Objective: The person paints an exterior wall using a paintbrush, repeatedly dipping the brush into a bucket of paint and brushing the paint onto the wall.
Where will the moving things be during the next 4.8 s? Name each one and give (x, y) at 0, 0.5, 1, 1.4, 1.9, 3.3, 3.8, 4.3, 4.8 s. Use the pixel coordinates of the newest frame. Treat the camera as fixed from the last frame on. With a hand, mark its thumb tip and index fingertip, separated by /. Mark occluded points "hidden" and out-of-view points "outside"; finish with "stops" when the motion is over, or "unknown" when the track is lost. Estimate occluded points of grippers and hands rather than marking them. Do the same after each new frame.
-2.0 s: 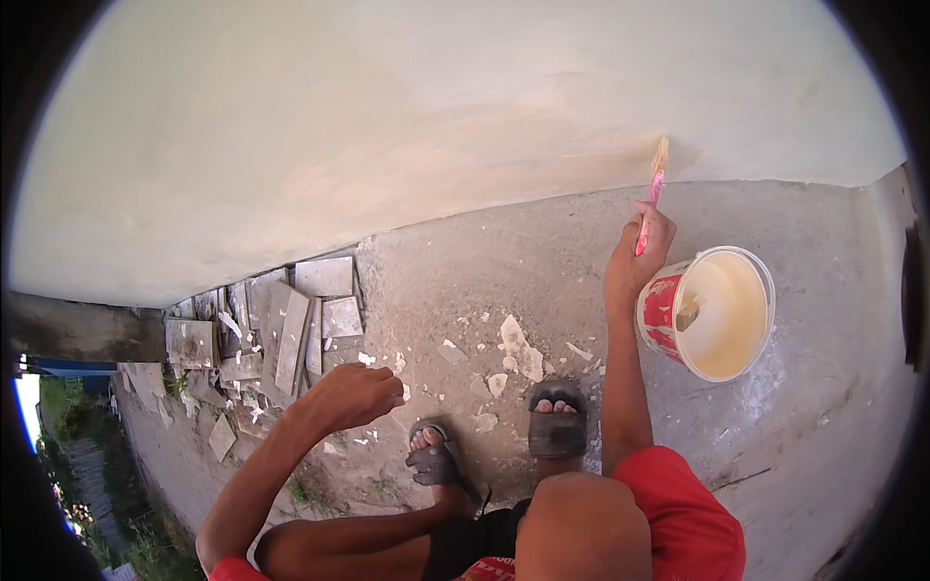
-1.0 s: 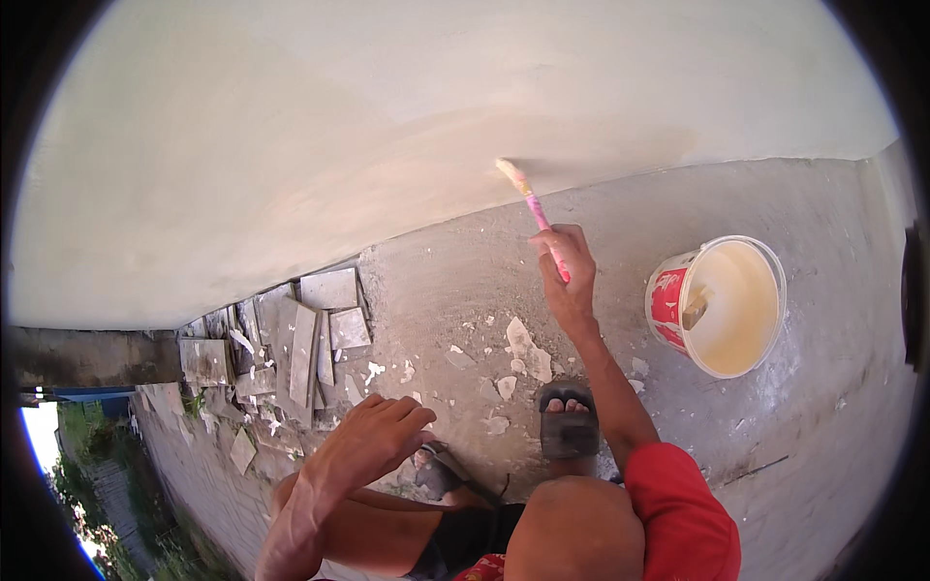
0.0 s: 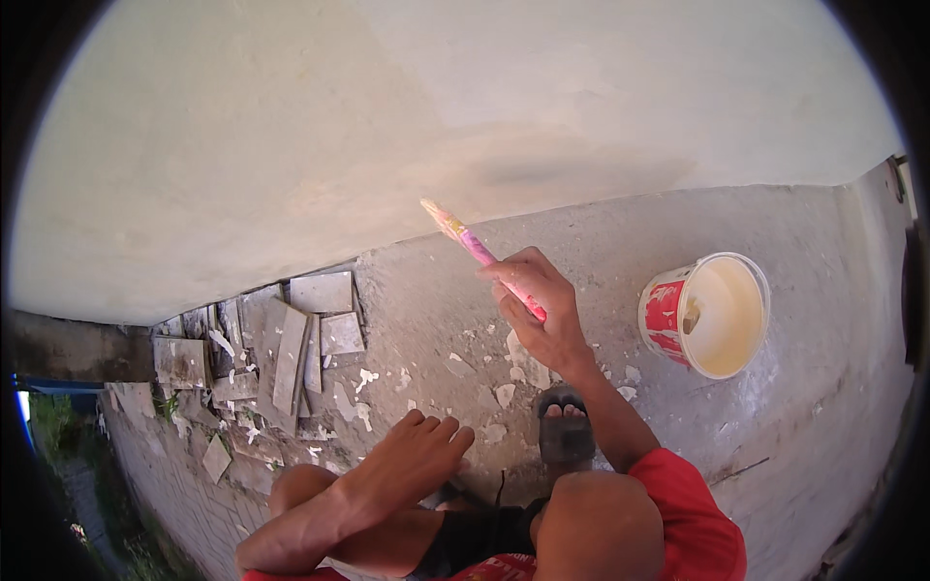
pink-handled paintbrush: (482, 256) (795, 311) (749, 314) (756, 333) (776, 321) (353, 1) (346, 14) hidden hidden
left hand: (464, 467)/(458, 444) (440, 468)/(442, 438) (433, 451)/(434, 425) (440, 450)/(437, 423) (455, 477)/(461, 447) (478, 540)/(472, 532) (474, 536)/(478, 527) (460, 543)/(478, 526) (403, 578)/(444, 537)
right hand: (520, 286)/(507, 263) (807, 305)/(803, 305) (757, 314)/(756, 313) (769, 330)/(770, 329) (793, 353)/(783, 343) (400, 10)/outside outside unknown

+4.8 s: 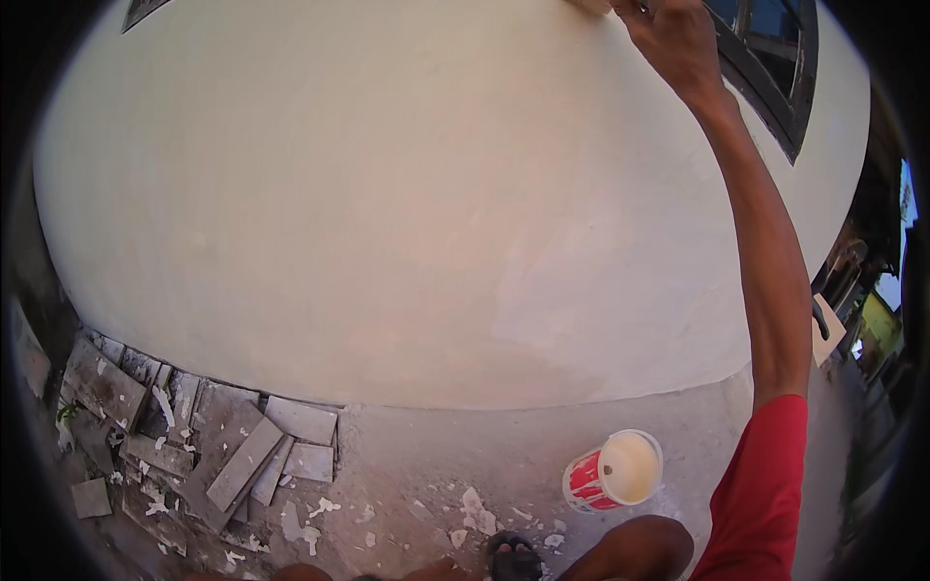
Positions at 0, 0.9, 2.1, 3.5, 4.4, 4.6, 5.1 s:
pink-handled paintbrush: (607, 4) (520, 261) (572, 244) (552, 344) (503, 326) (468, 346) (484, 374)
right hand: (602, 3)/outside (529, 276)/(524, 273) (571, 256)/(559, 243) (547, 363)/(543, 355) (505, 346)/(499, 332) (480, 359)/(473, 349) (489, 387)/(482, 380)

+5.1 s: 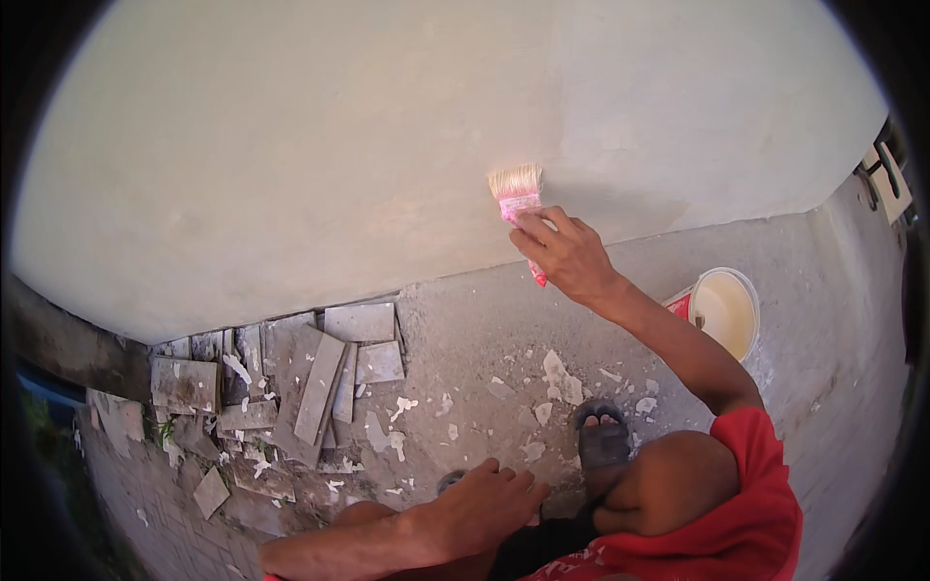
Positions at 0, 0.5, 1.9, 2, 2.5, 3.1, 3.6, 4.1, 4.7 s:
pink-handled paintbrush: (525, 221) (556, 76) (755, 243) (764, 282) (738, 321) (761, 329) (787, 181) hidden hidden
left hand: (531, 523)/(533, 495) (532, 527)/(537, 497) (519, 525)/(528, 496) (519, 520)/(530, 490) (522, 513)/(528, 483) (510, 497)/(517, 474) (533, 482)/(540, 451) (715, 441)/(726, 419) (712, 424)/(729, 400)
right hand: (535, 235)/(524, 229) (577, 110)/(539, 90) (751, 241)/(748, 238) (765, 274)/(763, 275) (743, 316)/(741, 318) (769, 328)/(764, 326) (808, 196)/(796, 180) unknown

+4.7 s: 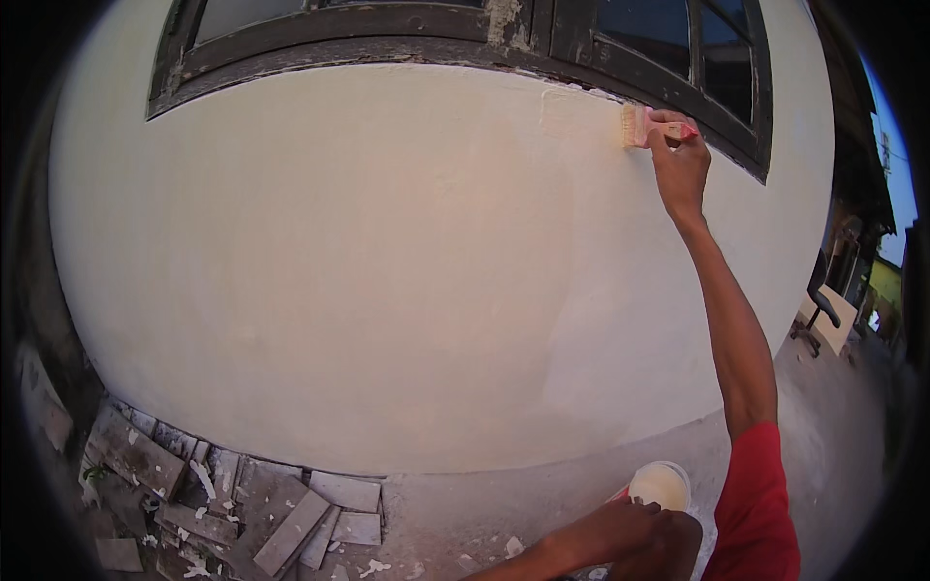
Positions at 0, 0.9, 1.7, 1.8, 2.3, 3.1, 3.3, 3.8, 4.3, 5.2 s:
pink-handled paintbrush: (655, 129) (650, 128) (663, 160) (589, 151) (648, 121) (614, 109) (581, 114) (603, 127) (628, 87) (590, 131)
left hand: (648, 536)/(659, 524) (632, 544)/(642, 521) (628, 549)/(637, 530) (632, 549)/(640, 529) (626, 551)/(635, 525) stops
right hand: (645, 126)/(645, 120) (637, 121)/(635, 116) (649, 156)/(645, 145) (579, 163)/(576, 149) (639, 113)/(637, 109) (610, 116)/(604, 109) (583, 117)/(582, 108) (601, 133)/(597, 123) (623, 87)/(622, 82) (599, 151)/(582, 140)

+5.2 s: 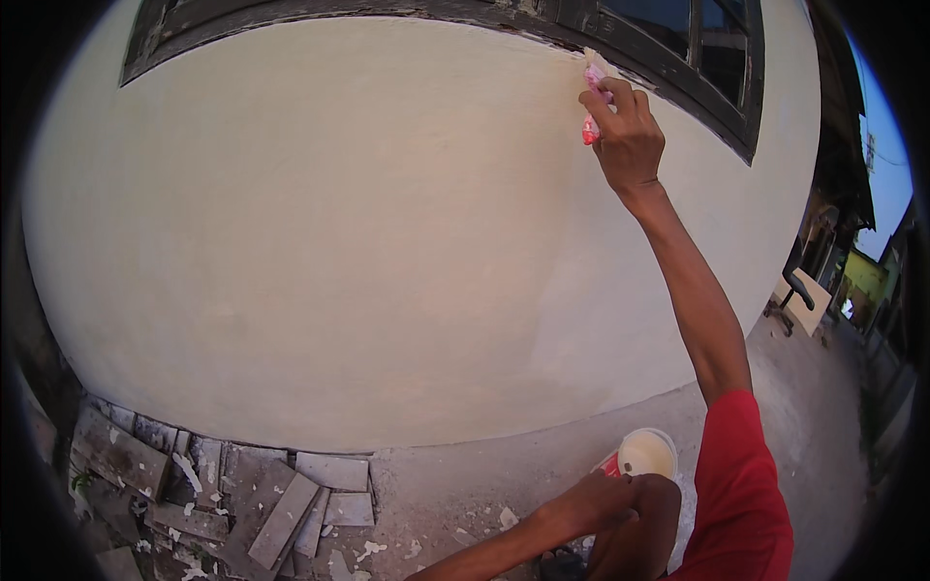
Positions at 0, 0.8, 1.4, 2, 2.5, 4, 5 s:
pink-handled paintbrush: (594, 94) (599, 96) (641, 84) (641, 71) (614, 81) (503, 91) (461, 174)
right hand: (601, 115)/(587, 102) (602, 115)/(591, 102) (634, 86)/(633, 75) (646, 61)/(643, 63) (631, 78)/(627, 77) (498, 112)/(496, 104) (458, 185)/(459, 176)

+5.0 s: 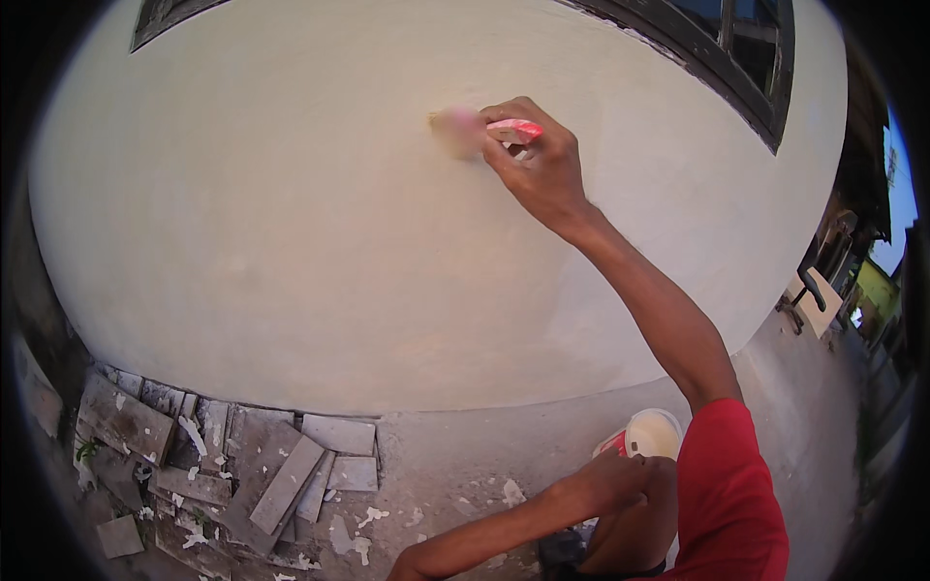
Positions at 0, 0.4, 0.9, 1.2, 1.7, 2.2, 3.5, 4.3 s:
pink-handled paintbrush: (485, 131) (601, 148) (595, 99) (508, 342) (515, 330) (553, 237) (552, 305) (533, 341)
left hand: (636, 501)/(641, 471) (628, 498)/(637, 469) (637, 504)/(650, 474) (637, 520)/(643, 507) (555, 572)/(557, 553) (521, 576)/(524, 556) outside/(502, 565) outside/(496, 564)
right hand: (482, 142)/(484, 132) (614, 170)/(598, 155) (579, 117)/(582, 108) (512, 354)/(513, 351) (519, 344)/(520, 343) (556, 247)/(548, 237) (560, 324)/(552, 321) (539, 357)/(533, 355)

